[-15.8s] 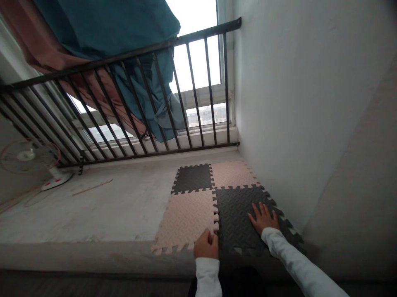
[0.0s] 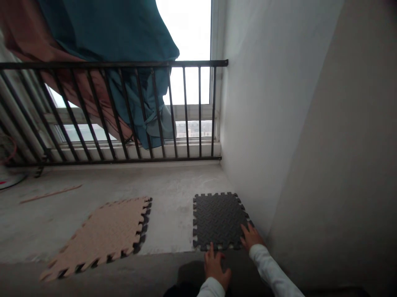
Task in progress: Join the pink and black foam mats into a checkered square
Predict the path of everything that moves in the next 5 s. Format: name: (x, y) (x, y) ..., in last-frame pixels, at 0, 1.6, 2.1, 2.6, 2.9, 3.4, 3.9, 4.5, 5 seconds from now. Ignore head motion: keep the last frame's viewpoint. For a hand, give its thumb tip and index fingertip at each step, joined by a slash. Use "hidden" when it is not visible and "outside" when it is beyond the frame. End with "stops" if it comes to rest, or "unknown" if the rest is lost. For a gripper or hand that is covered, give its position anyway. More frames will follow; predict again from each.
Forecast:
pink foam mat: (104, 233) (106, 230) (162, 220) (169, 226) (172, 230) (176, 220) (171, 222) (167, 222) (167, 221)
black foam mat: (220, 219) (221, 218) (220, 217) (230, 210) (225, 218) (225, 218) (223, 218) stops
left hand: (228, 274)/(224, 260) (132, 244)/(137, 238) (190, 237)/(193, 228) unknown
right hand: (245, 239)/(241, 227) (238, 241)/(233, 223) (239, 244)/(233, 224) (238, 245)/(233, 226) (238, 245)/(233, 224) (239, 246)/(233, 227) stops

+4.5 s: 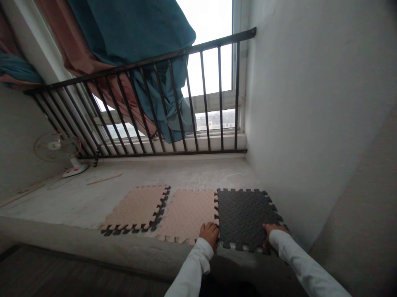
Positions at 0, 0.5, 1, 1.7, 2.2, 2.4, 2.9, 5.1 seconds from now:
black foam mat: (247, 217) (247, 217) (248, 217) (247, 217) (247, 217) (248, 217) (248, 218) (249, 232)
pink foam mat: (136, 207) (136, 207) (136, 207) (136, 207) (136, 207) (136, 207) (136, 207) (236, 196)
left hand: (217, 234)/(219, 232) (216, 235)/(220, 231) (216, 233)/(220, 229) (223, 236)/(221, 224) (222, 220)/(218, 211) (221, 219)/(219, 212) (222, 211)/(219, 201) (225, 212)/(220, 194)

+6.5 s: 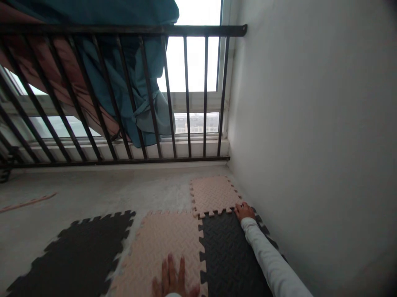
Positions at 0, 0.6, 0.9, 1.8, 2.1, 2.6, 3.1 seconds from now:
pink foam mat: (215, 195) (219, 191) stops
right hand: (237, 210)/(236, 205) (238, 207)/(240, 205) (238, 205)/(237, 199) (234, 211)/(239, 202) (234, 211)/(240, 203) (234, 212)/(241, 204) (223, 212)/(229, 206)

